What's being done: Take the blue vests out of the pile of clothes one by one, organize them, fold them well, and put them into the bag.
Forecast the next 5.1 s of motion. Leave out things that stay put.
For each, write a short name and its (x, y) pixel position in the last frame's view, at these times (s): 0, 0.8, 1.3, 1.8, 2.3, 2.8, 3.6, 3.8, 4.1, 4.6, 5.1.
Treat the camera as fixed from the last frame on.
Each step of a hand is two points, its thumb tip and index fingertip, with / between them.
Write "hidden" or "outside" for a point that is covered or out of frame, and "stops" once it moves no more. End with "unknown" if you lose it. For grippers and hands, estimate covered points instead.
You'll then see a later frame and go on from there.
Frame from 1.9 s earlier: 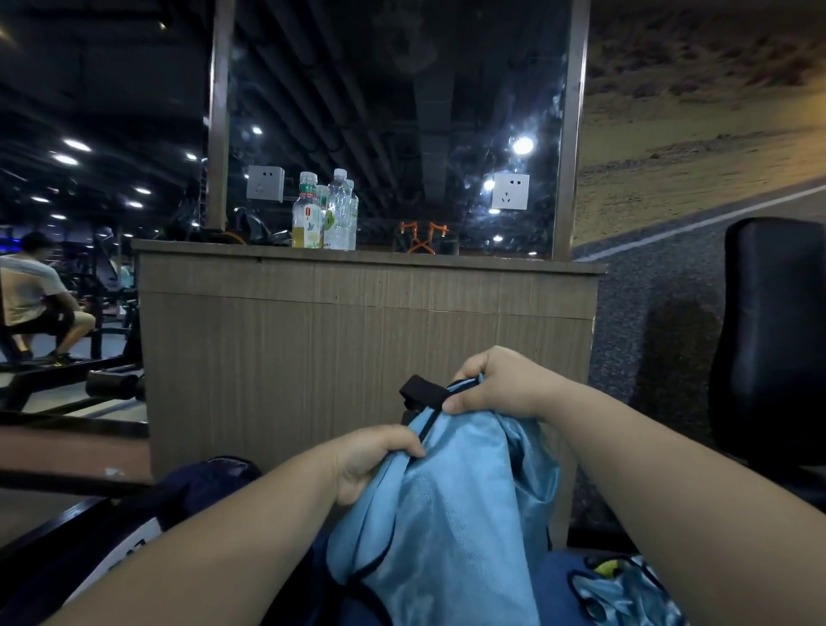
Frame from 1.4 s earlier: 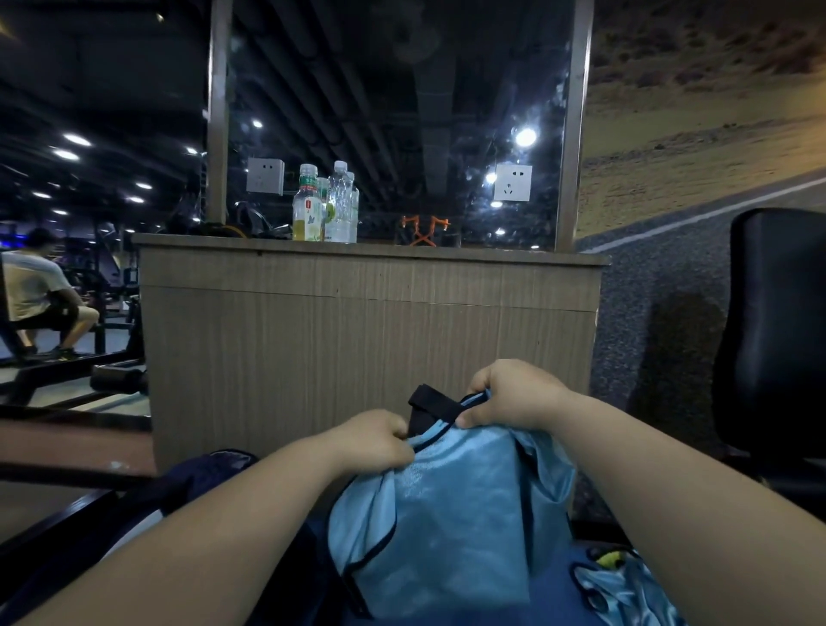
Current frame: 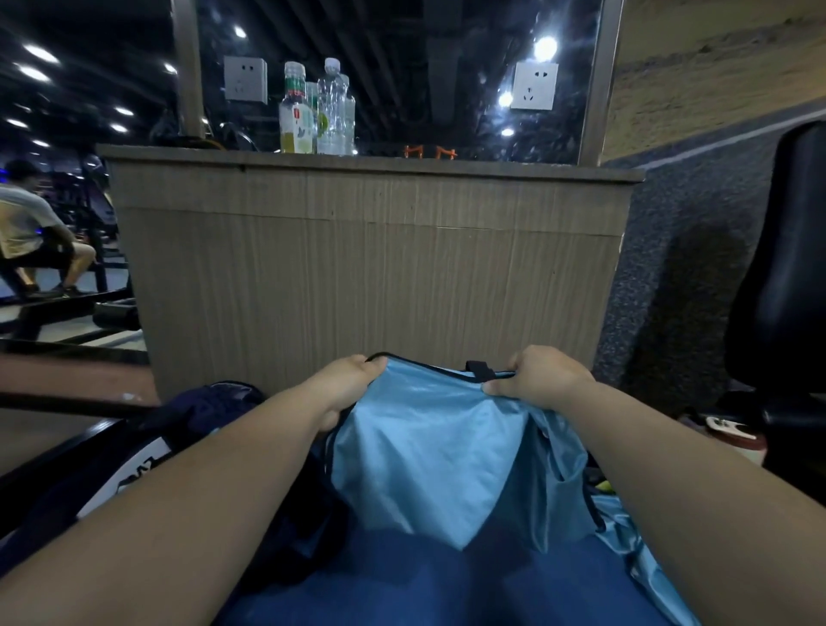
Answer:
light blue vest with black trim: (452, 452) (401, 496) (418, 530) (378, 513) (460, 523) (476, 522) (442, 527) (451, 539) (458, 546) (432, 525) (435, 534)
left hand: (389, 356)/(388, 372) (323, 428)/(328, 428) (390, 470)/(400, 462) (450, 527)/(442, 503) (452, 543)/(452, 505) (489, 551)/(472, 526) (411, 544)/(414, 516) (418, 550)/(407, 513) (437, 558)/(425, 515) (514, 575)/(513, 531) (511, 589)/(524, 525)
right hand: (480, 386)/(504, 391) (439, 434)/(455, 427) (499, 461)/(525, 459) (536, 522)/(540, 510) (600, 482)/(622, 457) (592, 493)/(619, 468) (527, 565)/(546, 534) (577, 608)/(567, 571) (575, 537)/(616, 535) (574, 500)/(569, 508) (610, 485)/(610, 493)

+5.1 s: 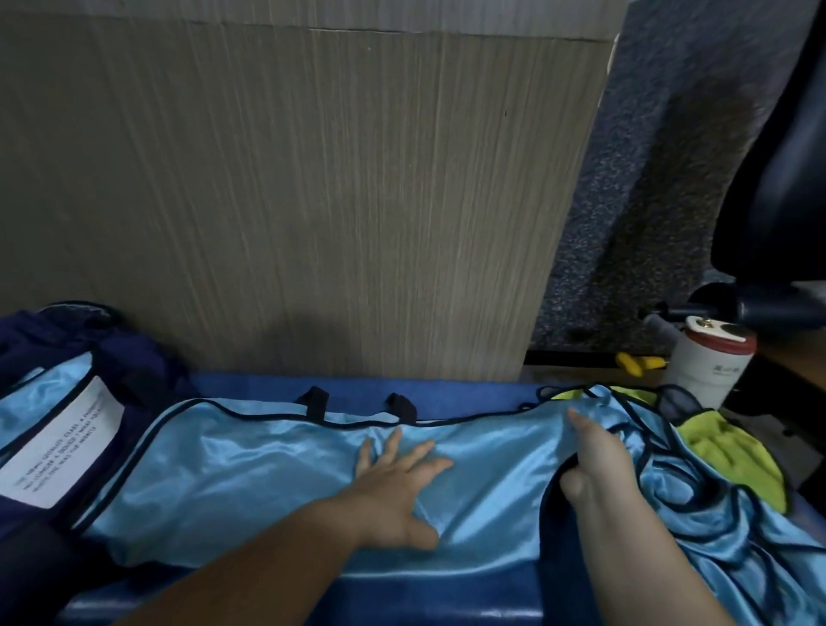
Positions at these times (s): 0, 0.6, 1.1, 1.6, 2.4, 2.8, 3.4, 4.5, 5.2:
light blue vest with black trim: (342, 478) (436, 483) (402, 508) (388, 492) (326, 470) (331, 471) (320, 471) (438, 516) (353, 492)
left hand: (430, 536)/(454, 457) (434, 510)/(422, 424) (398, 393)/(420, 421) (374, 437)/(372, 418) (472, 466)/(491, 435) (481, 471)/(490, 427) (493, 478)/(487, 428) (471, 384)/(482, 414) (313, 413)/(323, 429)
right hand: (562, 407)/(561, 413) (608, 388)/(610, 383) (433, 417)/(448, 364) (475, 443)/(465, 430) (475, 504)/(490, 494) (479, 544)/(491, 519) (485, 476)/(518, 504) (487, 429)/(467, 393) (392, 519)/(392, 465)

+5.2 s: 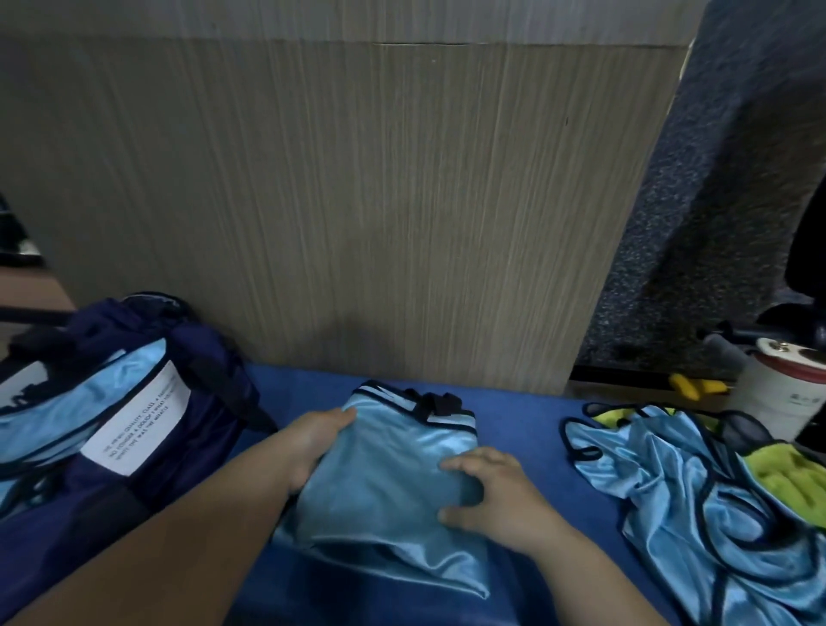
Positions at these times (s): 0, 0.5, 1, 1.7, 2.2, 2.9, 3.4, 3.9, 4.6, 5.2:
light blue vest with black trim: (394, 490) (378, 493) (385, 492) (382, 465) (394, 465) (397, 467) (396, 455) (393, 480) (403, 498) (386, 491)
left hand: (358, 409)/(366, 426) (329, 453)/(324, 409) (284, 496)/(324, 474) (311, 468)/(315, 472) (302, 455)/(288, 478) (333, 516)/(350, 479) (321, 464)/(329, 451) (321, 448)/(320, 442) (337, 475)/(355, 438) (342, 492)/(315, 485)
right hand: (432, 520)/(433, 468) (417, 541)/(417, 465) (466, 544)/(435, 522) (428, 496)/(453, 514) (469, 464)/(487, 494) (466, 495)/(449, 483) (465, 495)/(450, 486) (464, 465)/(485, 493) (458, 495)/(444, 464) (442, 476)/(426, 459)

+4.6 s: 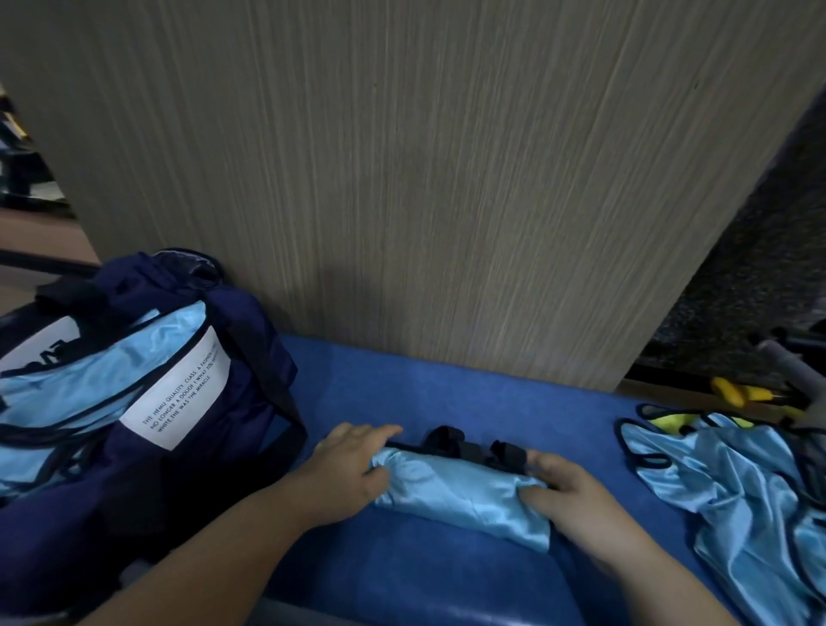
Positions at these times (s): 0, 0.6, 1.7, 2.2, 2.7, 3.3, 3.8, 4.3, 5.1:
light blue vest with black trim: (458, 493) (445, 486) (116, 348) (157, 322) (182, 331) (144, 362) stops
light blue vest with black trim: (749, 503) (749, 503) (749, 503) (749, 503) (749, 503) (749, 503) (749, 503) (749, 503) (551, 490)
left hand: (390, 463)/(402, 423) (400, 483)/(368, 473) (44, 353)/(92, 284) (161, 361)/(180, 322) (189, 361)/(208, 334) (350, 385)/(348, 376) (635, 555)/(603, 522) (625, 495)/(627, 516) (461, 367)/(473, 376)
right hand: (518, 494)/(500, 460) (500, 473)/(485, 454) (155, 289)/(158, 274) (199, 325)/(215, 319) (229, 302)/(222, 290) (361, 401)/(351, 397) (674, 533)/(667, 489) (703, 509)/(674, 474) (560, 491)/(578, 438)

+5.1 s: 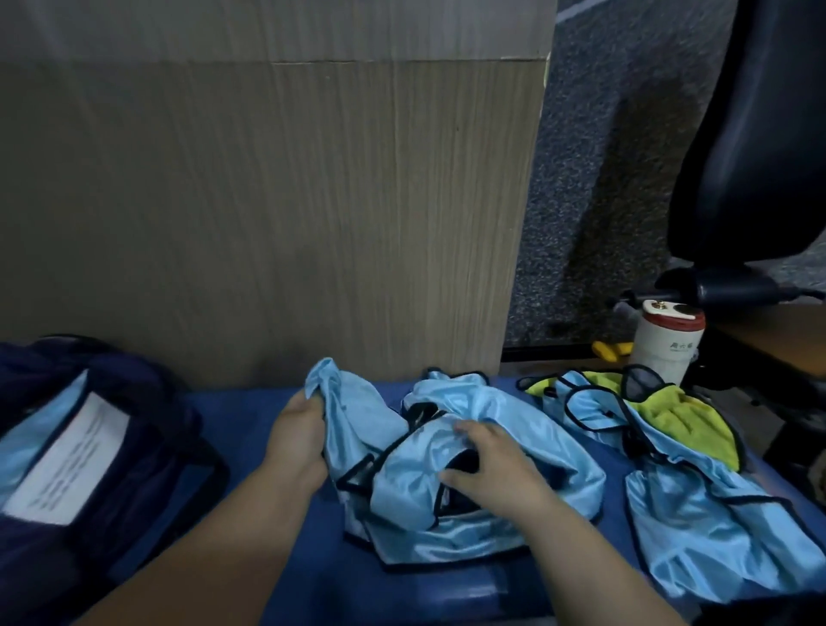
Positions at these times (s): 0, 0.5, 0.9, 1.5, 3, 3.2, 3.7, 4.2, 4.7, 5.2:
light blue vest with black trim: (439, 471) (408, 465) (406, 482) (387, 483) (162, 315) (144, 197) (135, 126) (31, 163) outside (74, 125)
left hand: (333, 384)/(345, 389) (372, 451)/(363, 441) (315, 418)/(325, 435) (263, 415)/(241, 383) outside outside outside outside outside outside
right hand: (436, 469)/(452, 420) (487, 432)/(501, 402) (492, 431)/(499, 446) (467, 448)/(474, 452) outside/(316, 1) outside outside outside outside unknown

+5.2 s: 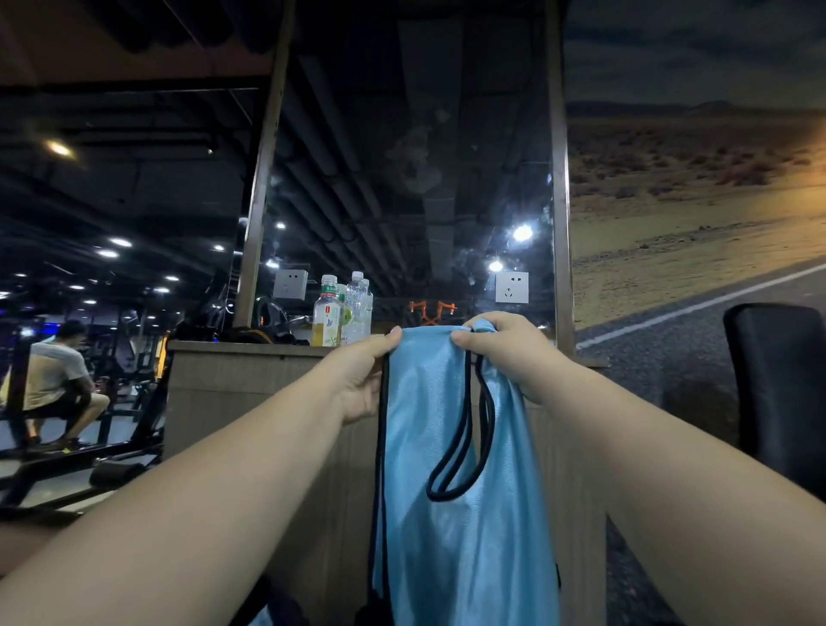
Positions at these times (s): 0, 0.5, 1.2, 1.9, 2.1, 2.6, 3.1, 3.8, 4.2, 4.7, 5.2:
light blue vest with black trim: (465, 510) (470, 534) (450, 525) (452, 545) (448, 539) (437, 518) (425, 523) (422, 513) (429, 518) (460, 512) (452, 530)
left hand: (409, 334)/(415, 347) (432, 344)/(433, 365) (322, 339)/(321, 360) (379, 342)/(363, 358) (437, 350)/(426, 366) (448, 353)/(458, 364) (426, 339)/(454, 370) (431, 344)/(459, 368) (441, 406)/(438, 376) (422, 484)/(443, 460) (437, 476)/(447, 458)
right hand: (449, 335)/(458, 342) (462, 348)/(471, 351) (604, 363)/(596, 358) (536, 346)/(545, 350) (485, 355)/(485, 357) (449, 354)/(460, 360) (450, 358)/(421, 337) (414, 364)/(430, 365) (451, 333)/(460, 337) (497, 327)/(496, 333) (539, 374)/(508, 359)

